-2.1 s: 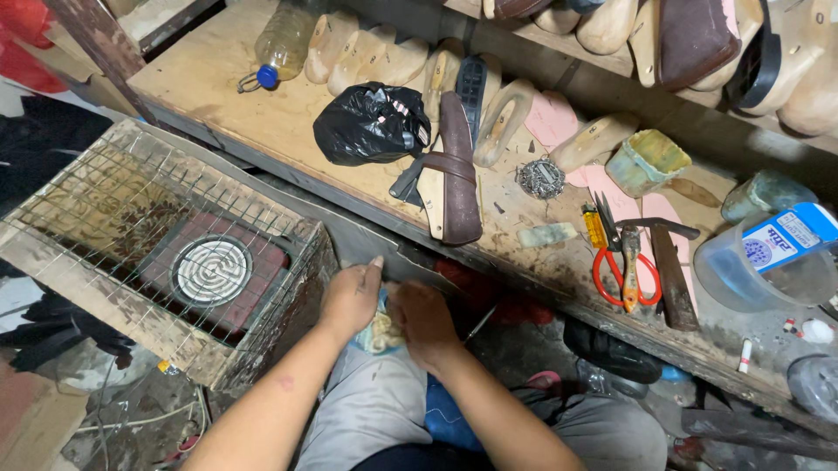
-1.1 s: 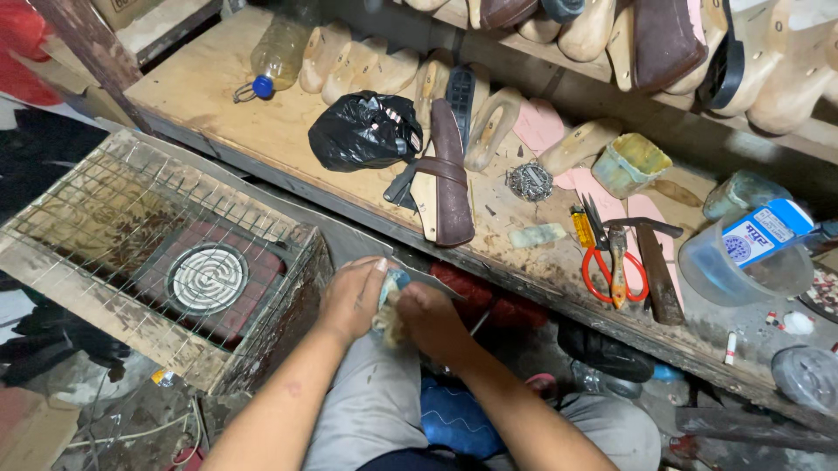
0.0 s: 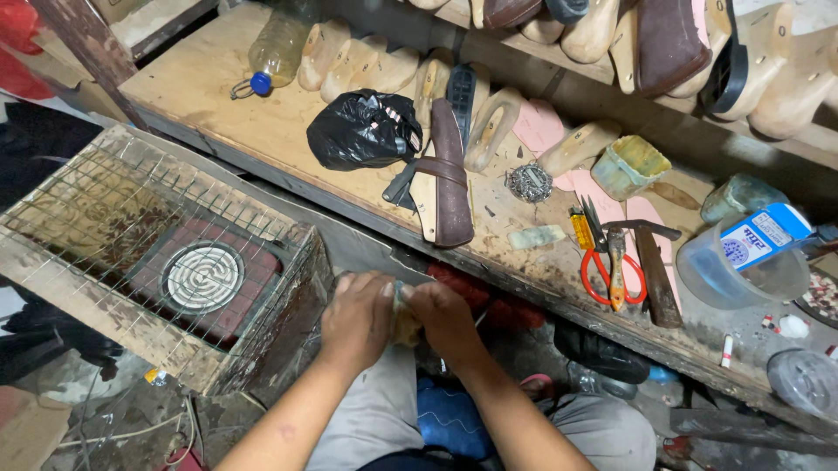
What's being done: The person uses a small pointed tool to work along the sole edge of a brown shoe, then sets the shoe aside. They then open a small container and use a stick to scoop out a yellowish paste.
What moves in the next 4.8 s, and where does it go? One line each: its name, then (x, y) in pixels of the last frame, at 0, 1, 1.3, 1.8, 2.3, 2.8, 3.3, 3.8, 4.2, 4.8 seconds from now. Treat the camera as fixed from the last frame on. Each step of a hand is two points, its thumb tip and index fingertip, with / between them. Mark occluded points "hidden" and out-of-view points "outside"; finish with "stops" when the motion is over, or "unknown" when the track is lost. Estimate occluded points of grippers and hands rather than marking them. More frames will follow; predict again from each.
light blue square glue container: (401, 311) (381, 314) (389, 313) (401, 313) (351, 285) (381, 316) (415, 323) (440, 324) (382, 296) (428, 326)
yellowish lump of sticky glue: (406, 324) (402, 330) (398, 325) (431, 323) (468, 322) (551, 328) (405, 339) (444, 320) (615, 359) (430, 317)
left hand: (385, 287)/(394, 282) (371, 258)/(393, 277) (376, 273)/(392, 274) (390, 284)/(403, 283) (321, 246)/(352, 251) (359, 276)/(386, 273) (402, 299)/(415, 296) (397, 309)/(440, 276) (329, 261)/(394, 264) (374, 292)/(433, 284)
right hand: (409, 291)/(411, 308) (415, 310)/(412, 313) (412, 314)/(416, 281) (403, 312)/(414, 317) (488, 313)/(488, 295) (594, 356)/(601, 326) (414, 359)/(423, 360) (449, 353)/(447, 340) (651, 383)/(672, 367) (408, 358)/(414, 354)

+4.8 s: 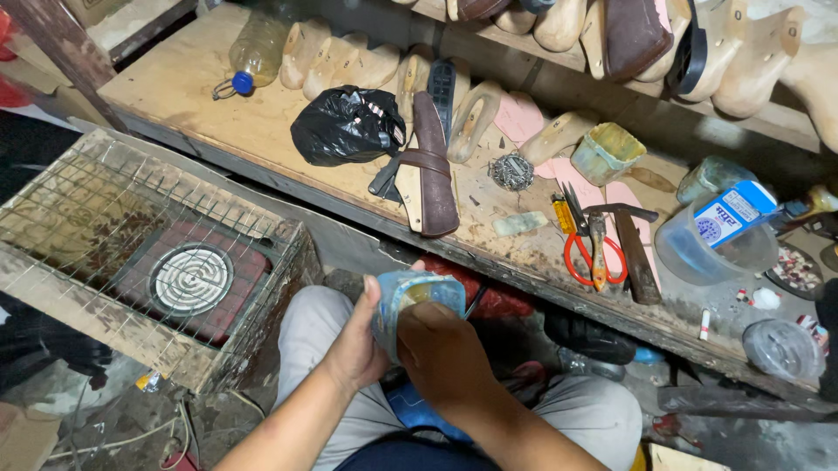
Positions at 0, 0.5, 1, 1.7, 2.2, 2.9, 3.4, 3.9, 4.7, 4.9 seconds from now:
light blue square glue container: (416, 309) (382, 306) (313, 259) (268, 263) (328, 283) (345, 288) (400, 312) (518, 155) (526, 109) (526, 109)
yellowish lump of sticky glue: (418, 298) (506, 325) (820, 281) (482, 304) (439, 336) (428, 357) (433, 360) stops
left hand: (363, 278)/(420, 270) (328, 261)/(393, 264) (250, 250)/(311, 231) (204, 254)/(262, 227) (263, 260)/(317, 251) (294, 261)/(341, 257) (365, 275)/(408, 285) (332, 277)/(339, 285) (317, 267)/(317, 267) (321, 265)/(323, 264)
right hand: (398, 340)/(404, 335) (547, 358)/(544, 337) (712, 326)/(733, 317) (493, 307)/(494, 305) (431, 335)/(443, 332) (426, 347)/(429, 335) (413, 359)/(443, 265) (509, 176)/(563, 147) (526, 127)/(574, 102) (617, 145)/(641, 131)

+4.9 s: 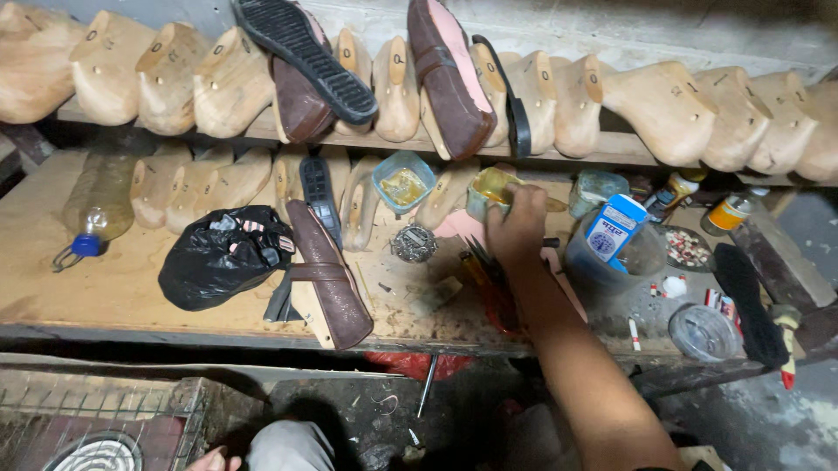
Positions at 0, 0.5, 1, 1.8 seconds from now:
grimy blue-green plastic container: (598, 192) (598, 192) (588, 184) (431, 373)
left hand: (235, 422)/(241, 414) (228, 434)/(238, 429) (238, 427)/(245, 422) (367, 445)/(353, 392)
right hand: (493, 204)/(509, 185) (547, 187)/(577, 181) (541, 200)/(552, 206) (446, 454)/(445, 428)

